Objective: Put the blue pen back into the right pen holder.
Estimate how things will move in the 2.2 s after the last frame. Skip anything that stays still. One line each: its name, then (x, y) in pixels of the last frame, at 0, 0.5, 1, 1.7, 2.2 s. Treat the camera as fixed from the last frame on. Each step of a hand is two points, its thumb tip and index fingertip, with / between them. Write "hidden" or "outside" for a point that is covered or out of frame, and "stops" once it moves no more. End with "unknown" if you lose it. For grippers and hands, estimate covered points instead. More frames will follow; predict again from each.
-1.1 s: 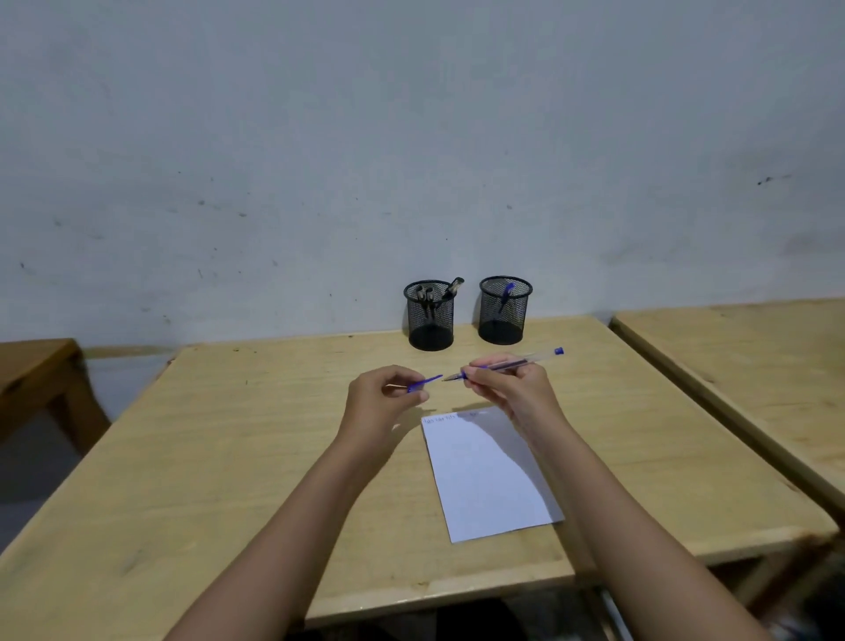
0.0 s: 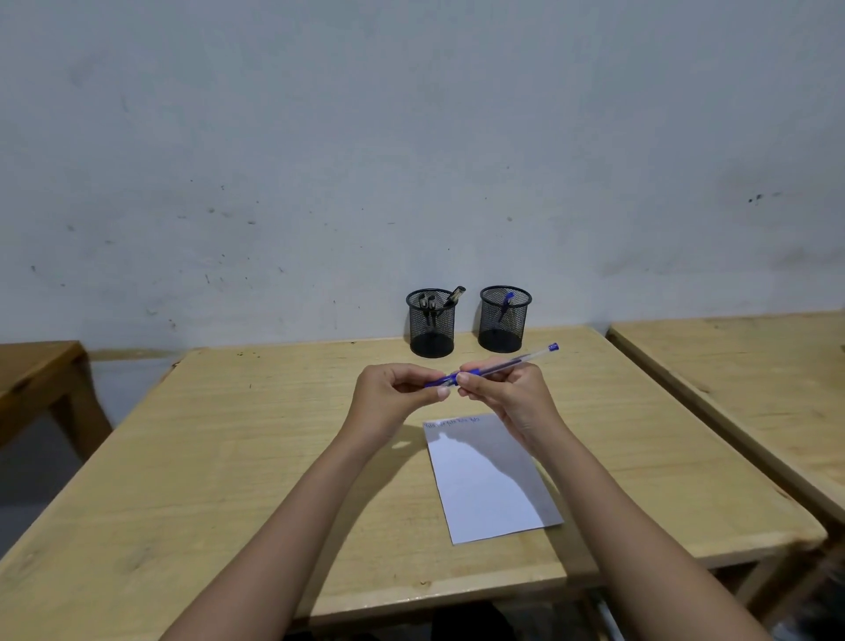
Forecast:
blue pen with clear barrel: (496, 366) (485, 362) (512, 358) (544, 282) (521, 300)
blue pen cap: (440, 382) (427, 374) (483, 321) (567, 266) (533, 288)
left hand: (445, 395)/(440, 378) (438, 383)/(437, 368) (486, 330)/(484, 311) (512, 321)/(493, 299) (514, 318)/(494, 301)
right hand: (457, 381)/(459, 371) (470, 367)/(471, 362) (516, 381)/(519, 370) (524, 286)/(528, 287) (518, 293)/(521, 288)

